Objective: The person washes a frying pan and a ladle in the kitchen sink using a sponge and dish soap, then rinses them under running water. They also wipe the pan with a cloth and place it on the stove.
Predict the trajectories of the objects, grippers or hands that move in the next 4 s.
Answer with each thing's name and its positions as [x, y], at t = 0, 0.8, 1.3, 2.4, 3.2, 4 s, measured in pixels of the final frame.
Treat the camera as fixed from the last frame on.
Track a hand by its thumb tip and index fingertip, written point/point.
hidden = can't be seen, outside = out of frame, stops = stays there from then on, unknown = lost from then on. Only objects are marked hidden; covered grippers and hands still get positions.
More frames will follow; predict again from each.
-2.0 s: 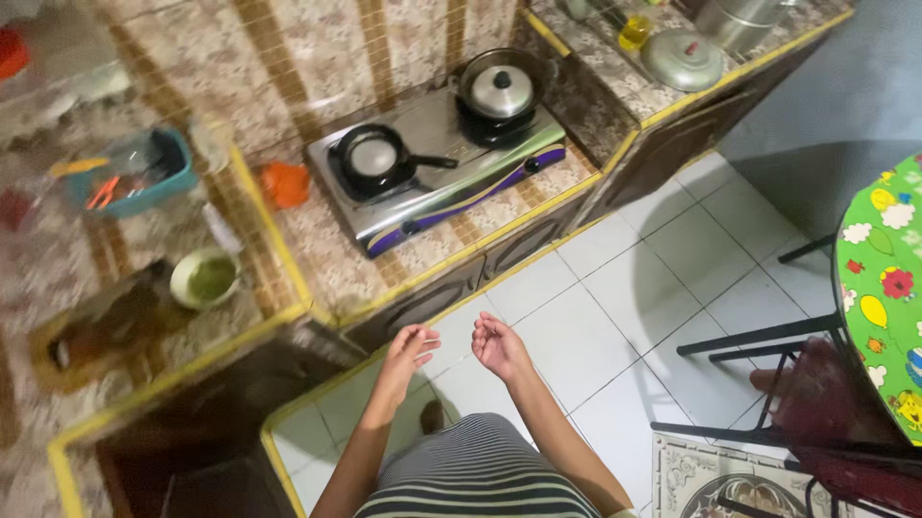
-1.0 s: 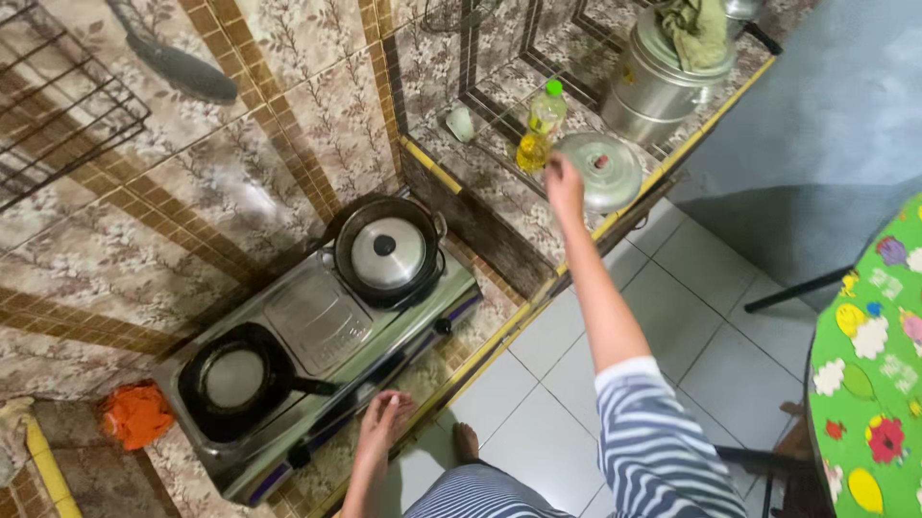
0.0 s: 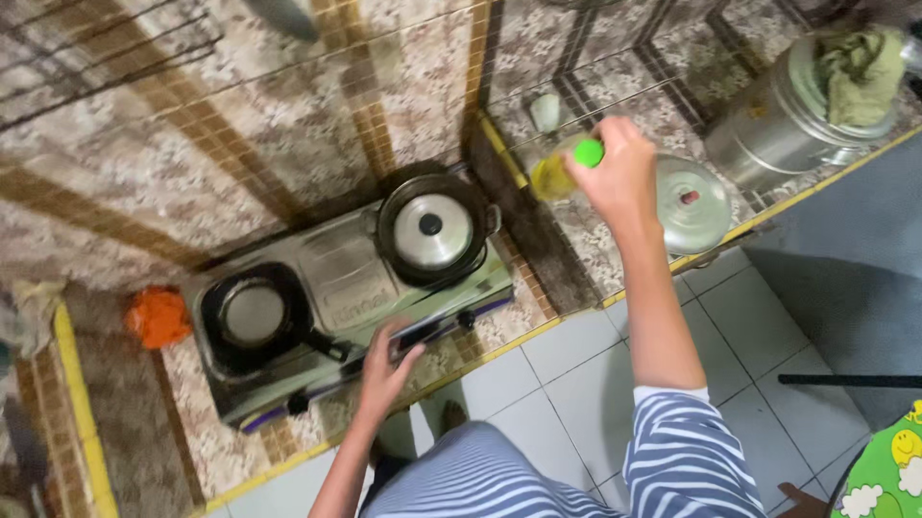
plastic bottle of yellow cooking oil: [563, 167] [295, 452] [230, 431] [223, 362] [214, 362] [208, 371]
green bottle cap: [588, 151] [208, 434] [259, 326] [368, 344] [366, 343] [298, 322]
left hand: [421, 347]/[403, 322] [275, 494]/[251, 417] [200, 461]/[171, 407] [204, 378]/[192, 335] [205, 373]/[196, 330] [208, 401]/[178, 347]
right hand: [568, 152]/[595, 140] [212, 449]/[210, 426] [273, 323]/[258, 310] [370, 330]/[366, 329] [369, 329]/[363, 326] [304, 326]/[304, 303]

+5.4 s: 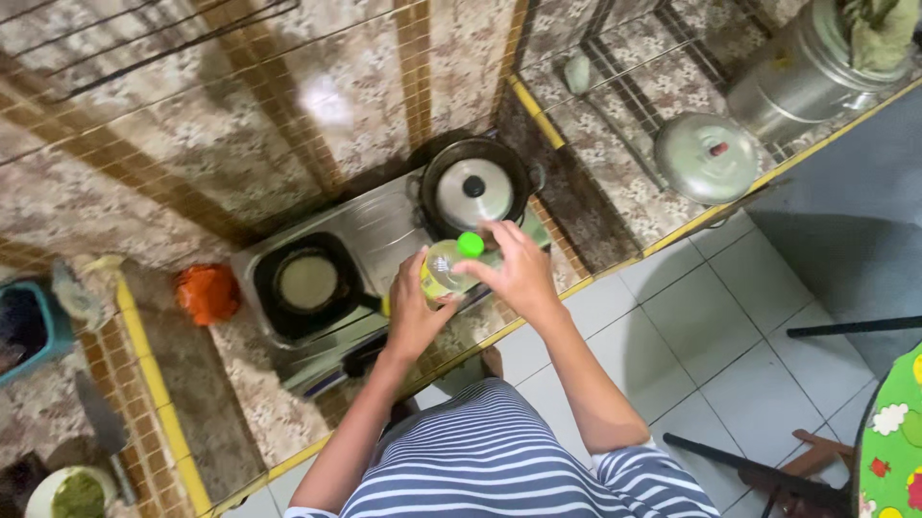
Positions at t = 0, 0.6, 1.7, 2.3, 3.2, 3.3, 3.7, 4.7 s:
plastic bottle of yellow cooking oil: [439, 276] [628, 130] [600, 106] stops
green bottle cap: [470, 245] [661, 85] hidden hidden hidden hidden hidden hidden
left hand: [455, 300]/[421, 247] [544, 237]/[513, 200] [383, 363]/[364, 351] [329, 402]/[310, 387] [328, 398]/[331, 393] [337, 390]/[345, 385] [349, 366]/[359, 366] [339, 361]/[345, 353]
right hand: [456, 270]/[480, 230] [629, 118]/[703, 69] [387, 320]/[390, 306] [383, 323]/[384, 308] [390, 316]/[395, 301] [389, 315]/[393, 302] [386, 314]/[389, 299] [399, 302]/[395, 285]

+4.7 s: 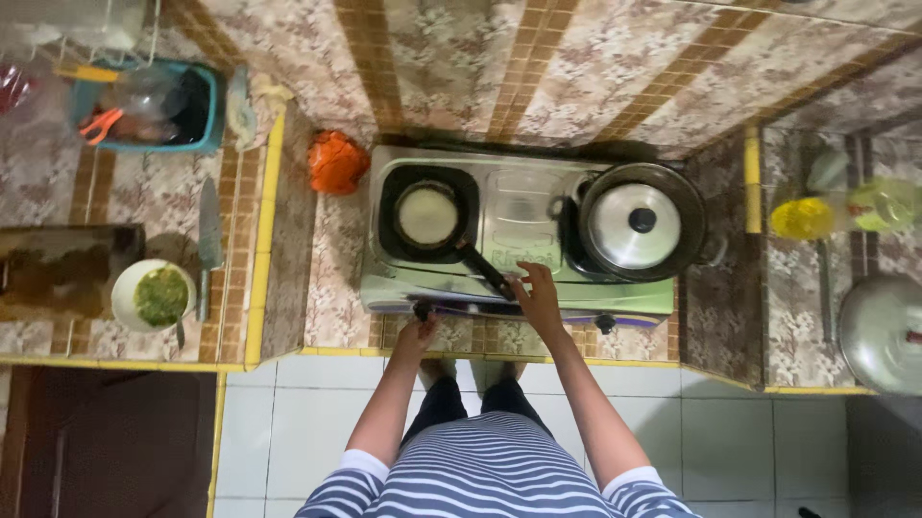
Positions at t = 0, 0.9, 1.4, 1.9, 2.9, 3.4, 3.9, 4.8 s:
long metal spatula: [824, 248] [873, 254] [903, 280] [750, 255] outside outside outside outside
left hand: [422, 296]/[431, 292] [556, 296]/[557, 294] [531, 334]/[531, 328] [425, 428]/[426, 417] outside outside outside outside
right hand: [513, 280]/[518, 262] [870, 296]/[880, 292] [875, 306]/[857, 306] [657, 335]/[658, 329] outside outside outside outside

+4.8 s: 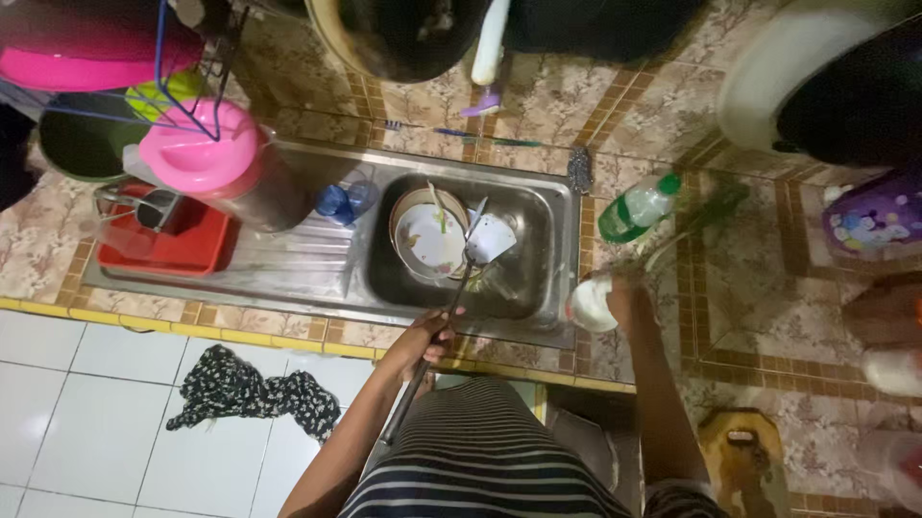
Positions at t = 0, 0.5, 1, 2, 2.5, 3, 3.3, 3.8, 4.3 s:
long metal spatula: [452, 308] [446, 301] [450, 299] [451, 292] [444, 294] [432, 287] [434, 291] [436, 298] [445, 295]
soapy white sponge: [599, 298] [482, 224] [483, 225] [489, 224] [492, 225] [529, 221] [490, 232] [464, 254] [499, 220]
left hand: [446, 317]/[463, 308] [447, 313]/[464, 313] [446, 312]/[460, 312] [444, 305]/[456, 303] [436, 312]/[449, 308] [426, 307]/[435, 302] [430, 308]/[428, 294] stops
right hand: [613, 285]/[609, 269] [494, 231]/[473, 221] [489, 223]/[487, 201] [507, 236]/[494, 229] [494, 239]/[490, 227] [526, 225]/[526, 212] [494, 241]/[483, 231] [464, 257]/[452, 265] [505, 231]/[509, 207]

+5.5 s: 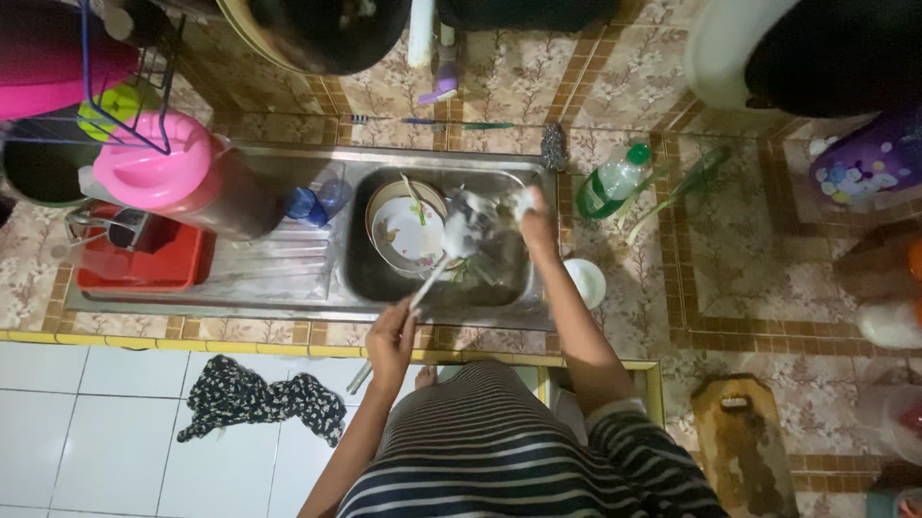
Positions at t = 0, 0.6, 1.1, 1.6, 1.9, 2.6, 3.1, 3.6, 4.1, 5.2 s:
long metal spatula: [425, 288] [457, 241] [374, 244] [321, 237] [387, 234] [407, 207] [430, 184] [431, 180] [426, 171] [441, 196]
soapy white sponge: [524, 203] [460, 235] [435, 265] [558, 275] [557, 281] [552, 298] [546, 318] stops
purple tap handle: [438, 94] [438, 94] [438, 94] [438, 94] [438, 94] [438, 96] [403, 98] stops
left hand: [415, 312]/[412, 296] [452, 272]/[439, 254] [344, 222]/[361, 216] [291, 223]/[284, 208] [381, 222]/[381, 208] [420, 203]/[421, 195] [439, 172]/[437, 159] [439, 171]/[439, 159] [446, 161]/[448, 155] [408, 144]/[418, 127]
right hand: [520, 207]/[512, 194] [455, 239]/[465, 200] [423, 279]/[425, 247] [545, 281]/[562, 256] [486, 169]/[498, 154] [472, 112]/[472, 112] [444, 135]/[435, 126] [440, 135]/[437, 121] [419, 142]/[414, 134] [408, 136]/[389, 127]

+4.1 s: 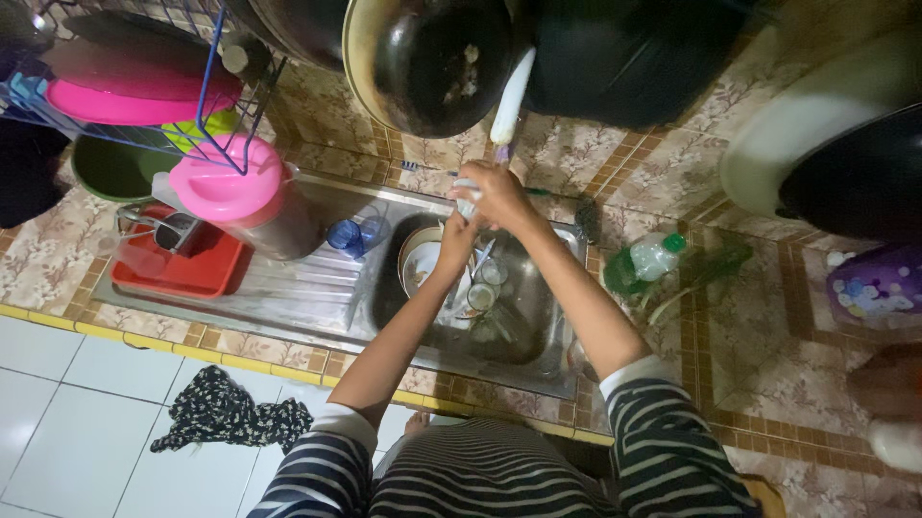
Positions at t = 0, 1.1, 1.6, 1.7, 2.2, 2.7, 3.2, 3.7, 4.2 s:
long metal spatula: [467, 216] [475, 240] [467, 208] [470, 209] [460, 202] [478, 204] [473, 217] [467, 189] [460, 201]
left hand: [484, 210]/[486, 205] [453, 190]/[463, 177] [478, 210]/[472, 195] [475, 219]/[467, 215] [462, 206]/[466, 201] [492, 212]/[498, 211] [475, 223]/[473, 211] [468, 192]/[467, 173] [481, 201]/[481, 194]
right hand: [466, 189]/[462, 182] [461, 182]/[445, 173] [463, 162]/[466, 159] [467, 159]/[463, 159] [465, 177]/[456, 158] [483, 159]/[492, 149] [464, 190]/[463, 171] [465, 162]/[453, 152] [458, 151]/[463, 140]

